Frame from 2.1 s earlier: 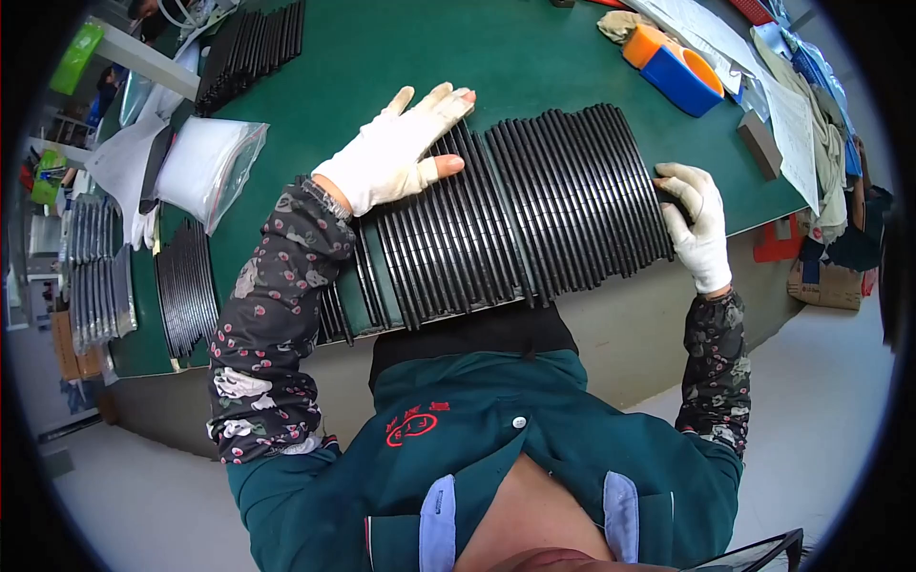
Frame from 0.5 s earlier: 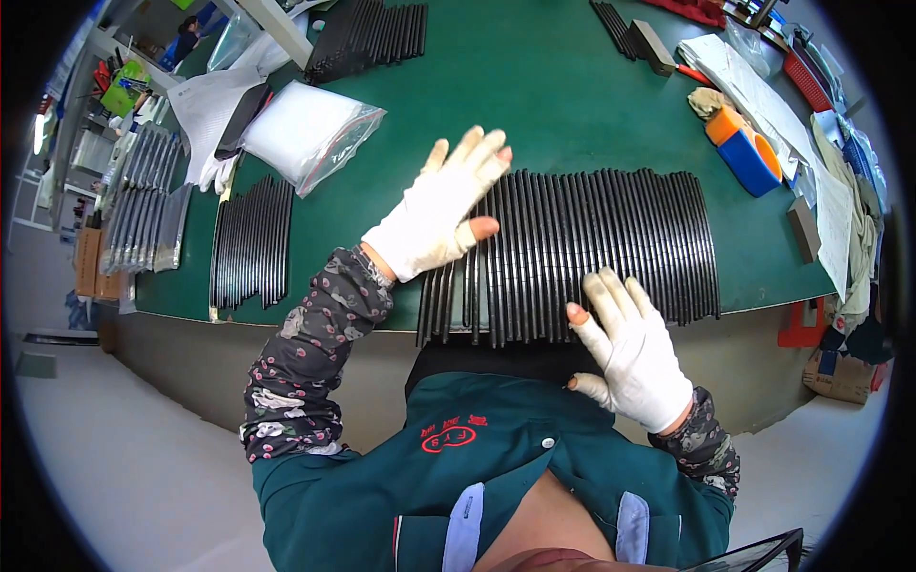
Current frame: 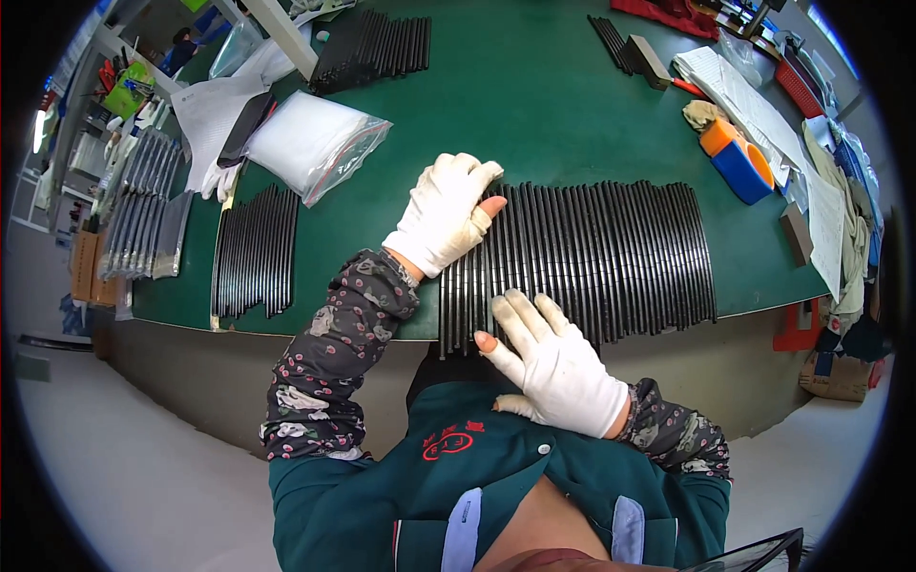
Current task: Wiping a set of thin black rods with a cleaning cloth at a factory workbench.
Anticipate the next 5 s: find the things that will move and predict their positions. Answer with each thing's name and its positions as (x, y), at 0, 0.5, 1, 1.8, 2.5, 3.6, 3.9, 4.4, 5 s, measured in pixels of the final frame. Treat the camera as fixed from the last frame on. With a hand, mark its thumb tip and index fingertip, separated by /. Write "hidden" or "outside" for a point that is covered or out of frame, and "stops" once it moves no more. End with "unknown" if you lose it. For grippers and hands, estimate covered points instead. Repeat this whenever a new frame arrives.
beige cleaning cloth: (703, 114) (703, 114) (703, 114) (650, 66) (528, 228) (502, 208) (569, 150) (564, 175) (563, 178)
set of thin black rods: (575, 262) (582, 258) (561, 274) (576, 266) (553, 285) (553, 285) (554, 256) (551, 251) (557, 262)
left hand: (499, 202)/(497, 174) (495, 187)/(484, 180) (474, 192)/(467, 176) (474, 205)/(468, 182) (460, 356)/(440, 310) (553, 406)/(559, 354) (587, 389)/(608, 322) (566, 369)/(580, 316) (518, 377)/(538, 336)
right hand: (499, 410)/(472, 332) (451, 354)/(458, 287) (571, 259)/(586, 188) (688, 64)/(676, 55) (581, 234)/(568, 174) (530, 212)/(511, 177) (580, 162)/(574, 144) (570, 187)/(567, 164) (569, 188)/(566, 167)

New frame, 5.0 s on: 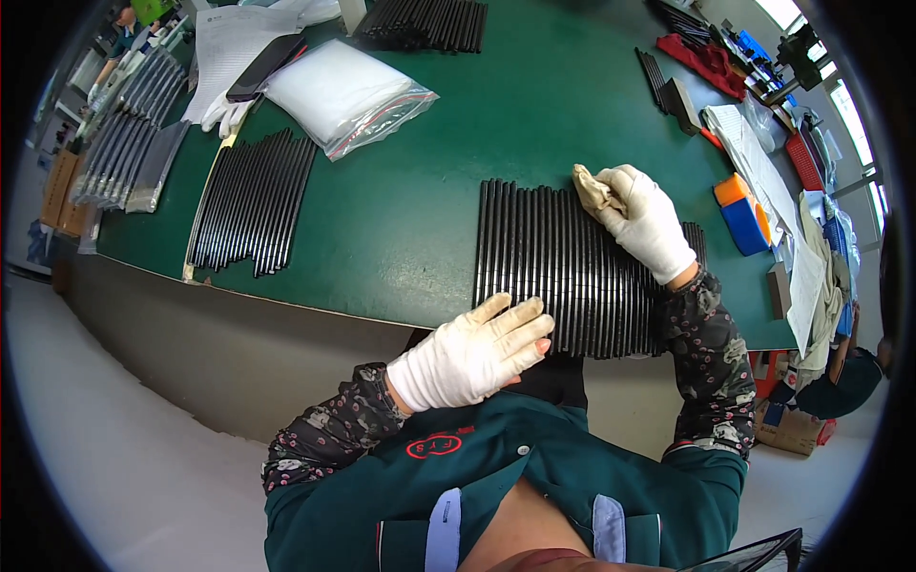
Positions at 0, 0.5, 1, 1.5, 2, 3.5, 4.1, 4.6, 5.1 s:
beige cleaning cloth: (594, 193) (477, 249) (470, 213) (453, 235) (463, 202) (500, 152) (521, 187) (459, 293) (447, 193)
set of thin black rods: (575, 272) (583, 321) (564, 299) (566, 314) (563, 296) (564, 269) (518, 261) (498, 235) (497, 282)
left hand: (513, 379)/(543, 341) (527, 362)/(537, 346) (533, 359)/(544, 345) (529, 361)/(543, 343) (531, 362)/(541, 345) (534, 359)/(542, 341) (505, 378)/(535, 351) (509, 379)/(526, 364) (508, 379)/(528, 363)
right hand: (593, 203)/(596, 183) (503, 278)/(501, 270) (497, 232)/(500, 229) (489, 263)/(489, 262) (496, 227)/(497, 225) (514, 166)/(507, 149) (526, 219)/(523, 203) (481, 305)/(473, 301) (472, 241)/(464, 237)

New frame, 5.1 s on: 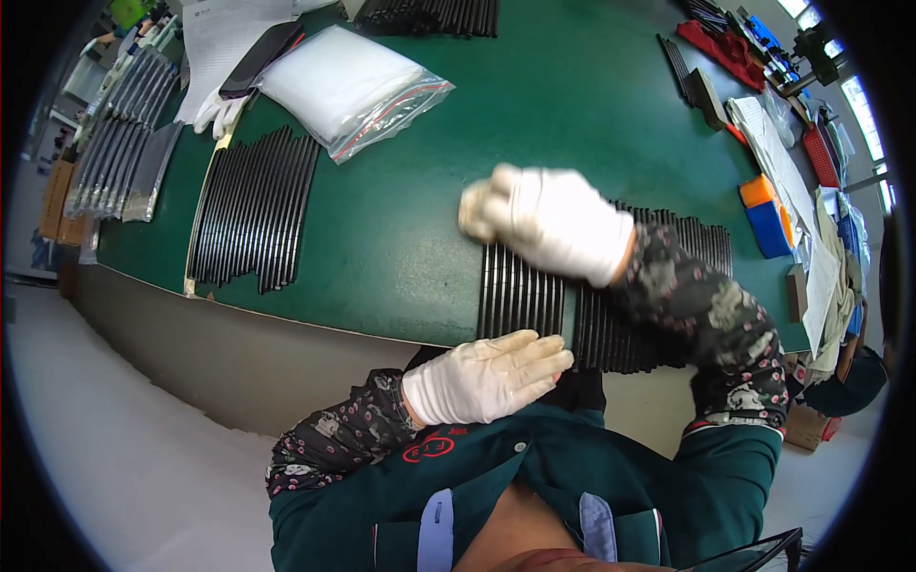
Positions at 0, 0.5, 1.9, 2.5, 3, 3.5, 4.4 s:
beige cleaning cloth: (477, 210) (477, 255) (487, 198) (464, 307) (468, 217) (460, 231) (459, 299)
set of thin black rods: (521, 290) (524, 314) (502, 279) (501, 233) (498, 292) (500, 301) (479, 227)
left hand: (530, 389)/(551, 373) (536, 387)/(554, 372) (512, 384)/(533, 369) (511, 391)/(532, 372) (518, 387)/(534, 374) (513, 390)/(532, 373) (489, 386)/(520, 368)
right hand: (495, 247)/(486, 244) (509, 247)/(498, 247) (500, 241)/(494, 233) (493, 301)/(481, 292) (489, 241)/(477, 238) (486, 249)/(477, 243) (485, 289)/(473, 283)

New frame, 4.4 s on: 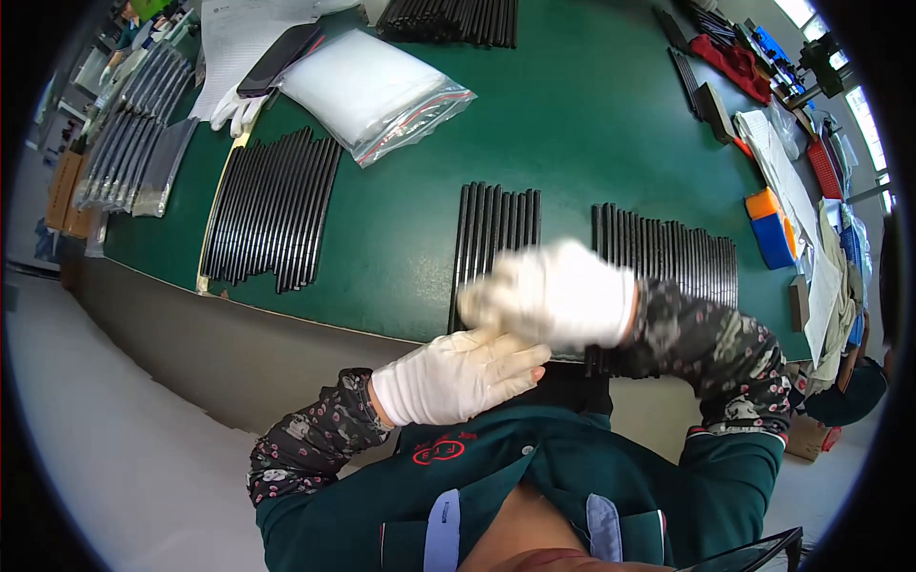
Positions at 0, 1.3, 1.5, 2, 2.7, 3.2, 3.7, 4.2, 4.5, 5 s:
beige cleaning cloth: (478, 302) (441, 215) (436, 305) (455, 179) (648, 132) (646, 171) (534, 315) (548, 202) (543, 241) (573, 154)
set of thin black rods: (498, 233) (496, 291) (499, 219) (492, 276) (480, 273) (518, 276) (503, 273) stops
left hand: (503, 388)/(534, 371) (514, 389)/(540, 375) (512, 391)/(531, 374) (508, 387)/(531, 373) (577, 419)/(632, 365) (555, 418)/(609, 364) (568, 393)/(600, 366) (567, 394)/(607, 364) (550, 402)/(605, 366) (539, 410)/(596, 362)
right hand: (504, 292)/(492, 287) (457, 293)/(450, 295) (463, 293)/(446, 293) (469, 206)/(459, 199) (643, 144)/(642, 123) (646, 190)/(643, 171) (550, 304)/(548, 298) (553, 242)/(550, 235) (550, 264)/(550, 254) (578, 167)/(577, 153)

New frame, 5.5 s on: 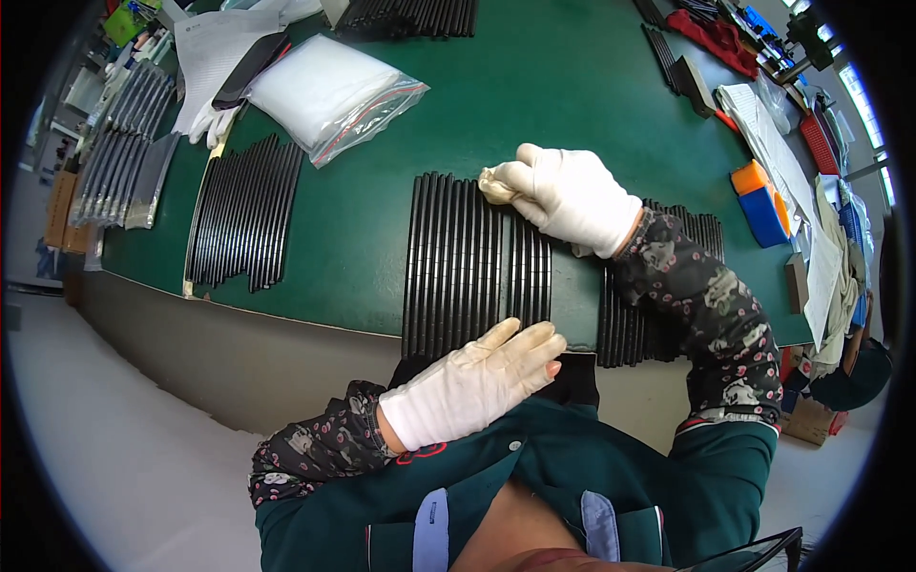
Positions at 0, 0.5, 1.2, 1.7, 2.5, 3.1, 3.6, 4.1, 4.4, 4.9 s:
beige cleaning cloth: (497, 184) (488, 321) (488, 309) (530, 181) (474, 325) (515, 136) (652, 140) (559, 284) (546, 307) (554, 178)
set of thin black rods: (475, 267) (473, 259) (473, 258) (473, 260) (471, 258) (474, 260) (495, 268) (501, 270) stops
left hand: (519, 391)/(552, 363) (519, 390)/(547, 365) (519, 391)/(547, 364) (502, 403)/(544, 361) (503, 397)/(530, 375) (518, 391)/(541, 369) (583, 399)/(636, 345) (571, 397)/(606, 366) (564, 400)/(605, 364) (564, 387)/(607, 357)
right hand: (505, 222)/(498, 213) (506, 312)/(495, 306) (507, 292)/(496, 284) (543, 206)/(537, 193) (495, 311)/(484, 306) (521, 145)/(521, 136) (649, 144)/(650, 133) (574, 288)/(573, 279) (562, 303)/(559, 294) (557, 211)/(556, 204)

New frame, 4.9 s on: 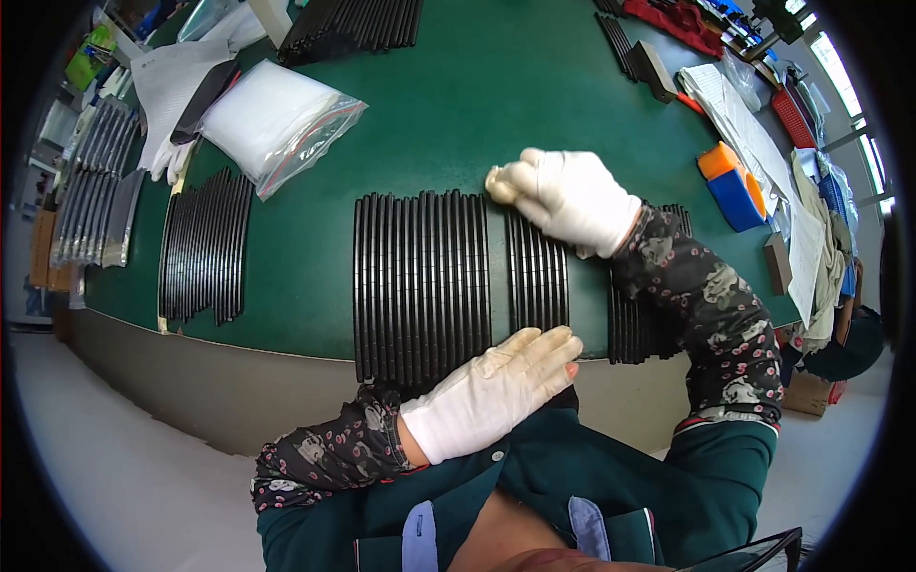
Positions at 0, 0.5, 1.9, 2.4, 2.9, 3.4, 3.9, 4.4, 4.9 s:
beige cleaning cloth: (502, 184) (492, 313) (486, 318) (477, 191) (532, 159) (552, 208) (520, 209) (478, 337) (449, 198)
set of thin black rods: (458, 283) (448, 283) (444, 285) (450, 285) (451, 275) (435, 257) (433, 268) (427, 281) (427, 280)
left hand: (533, 397)/(574, 364) (528, 401)/(570, 367) (524, 414)/(556, 385) (521, 408)/(552, 382) (505, 427)/(566, 367) (454, 399)/(500, 331) (457, 417)/(512, 348) (489, 437)/(538, 384) (498, 416)/(542, 381)
right hand: (508, 219)/(507, 211) (504, 307)/(502, 295) (500, 312)/(491, 300) (488, 223)/(482, 203) (533, 176)/(534, 158) (548, 218)/(558, 207) (515, 217)/(523, 206) (497, 325)/(493, 309) (463, 243)/(453, 239)

